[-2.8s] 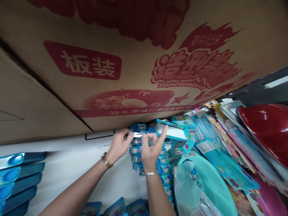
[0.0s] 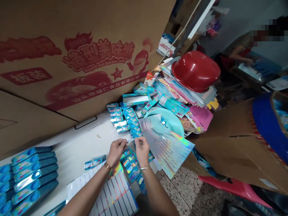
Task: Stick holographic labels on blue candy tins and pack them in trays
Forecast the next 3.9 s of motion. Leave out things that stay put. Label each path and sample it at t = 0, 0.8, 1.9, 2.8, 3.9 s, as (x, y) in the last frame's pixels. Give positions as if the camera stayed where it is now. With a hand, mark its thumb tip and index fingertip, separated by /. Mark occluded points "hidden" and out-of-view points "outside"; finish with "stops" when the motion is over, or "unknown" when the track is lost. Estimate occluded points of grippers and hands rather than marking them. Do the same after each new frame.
holographic label strip: (131, 140) (132, 132) hidden hidden hidden
bunch of blue candy tins: (131, 165) (131, 165) (131, 165) (136, 175) (116, 177)
left hand: (128, 139)/(128, 145) (129, 132)/(132, 137) (132, 146)/(129, 141) (127, 172)/(136, 158) (99, 182)/(96, 166)
right hand: (137, 137)/(137, 141) (137, 127)/(137, 130) (147, 160)/(145, 158) unknown

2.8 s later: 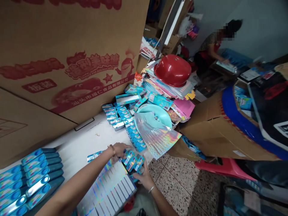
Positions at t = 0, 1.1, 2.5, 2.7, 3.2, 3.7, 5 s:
sheet of holographic labels: (108, 192) (104, 190) (119, 195) (119, 196) (119, 196) (119, 197) (121, 195)
bunch of blue candy tins: (133, 161) (116, 162) (116, 162) (116, 162) (116, 162) (116, 162) hidden
holographic label strip: hidden hidden hidden hidden (119, 193) (118, 193) (120, 165)
left hand: (125, 159)/(132, 148) (102, 170)/(98, 158) (120, 210)/(122, 202) (119, 212)/(120, 204) (119, 214)/(122, 201) (121, 211)/(126, 196) (121, 203)/(131, 178)

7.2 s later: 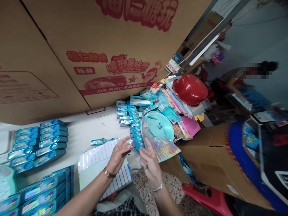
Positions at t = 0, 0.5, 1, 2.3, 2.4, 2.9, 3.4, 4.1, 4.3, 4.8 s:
holographic label strip: (137, 175) (136, 176) (144, 161) hidden hidden hidden hidden hidden hidden hidden
left hand: (131, 145)/(131, 137) (125, 136)/(122, 131) (127, 138)/(130, 136) (130, 130)/(131, 132) (130, 130)/(131, 133) (130, 132)/(129, 132) (127, 136)/(133, 136) (131, 134)/(132, 137) (130, 134)/(132, 137) (132, 135)/(134, 136)
right hand: (141, 150)/(145, 139) (133, 151)/(139, 141) (137, 143)/(139, 137) (139, 128)/(139, 121) (139, 128)/(139, 122) (139, 129)/(138, 123) (143, 128)/(142, 127) (140, 133)/(142, 124) (142, 132)/(143, 124) (145, 131)/(146, 128)

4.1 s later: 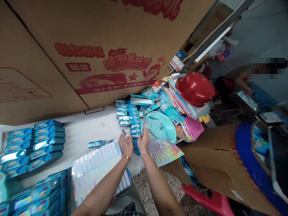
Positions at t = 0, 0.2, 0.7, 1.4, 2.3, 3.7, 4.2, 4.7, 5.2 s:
left hand: (131, 136)/(132, 139) (130, 136)/(132, 138) (132, 137)/(134, 138) (132, 138)/(134, 140) (132, 136)/(133, 138) (109, 147)/(107, 143) (109, 149)/(107, 145) (110, 141)/(110, 138) (132, 144)/(130, 141)
right hand: (140, 135)/(143, 126) (143, 134)/(144, 125) (146, 133)/(147, 130) (141, 135)/(143, 132) (139, 135)/(138, 131) unknown

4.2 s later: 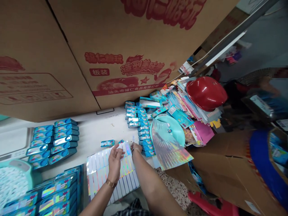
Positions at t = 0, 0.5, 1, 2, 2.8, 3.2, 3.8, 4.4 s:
holographic label strip: hidden hidden hidden (135, 139) (141, 141) (145, 142) (147, 168) (153, 163)
left hand: (122, 148)/(119, 144) (123, 141)/(122, 138) (140, 145)/(139, 142) (135, 140)/(132, 139) (137, 144)/(135, 141) (141, 146)/(138, 148) (143, 173)/(141, 175) (155, 165)/(150, 167)
right hand: (132, 139)/(133, 139) (133, 144)/(134, 144) (137, 152)/(136, 155) (137, 153)/(135, 153) (138, 153)/(136, 153) (145, 148)/(135, 153) (148, 161)/(145, 158) (157, 159)/(155, 153)

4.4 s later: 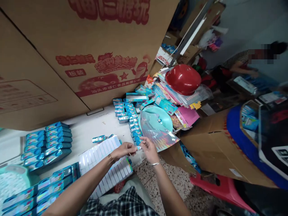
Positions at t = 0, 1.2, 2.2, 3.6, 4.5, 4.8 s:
sheet of holographic labels: (105, 166) (105, 166) (105, 166) (102, 177) (108, 188) (109, 183)
holographic label strip: (139, 148) (134, 138) hidden hidden hidden hidden
left hand: (139, 148)/(137, 152) (134, 136)/(131, 137) (120, 136)/(120, 133) (111, 151)/(113, 145) (115, 158)/(112, 160) (116, 153)/(110, 156)
right hand: (141, 144)/(140, 139) (138, 133)/(135, 127) (141, 134)/(139, 129) (117, 146)/(116, 140) (121, 154)/(114, 152) (120, 151)/(116, 151)

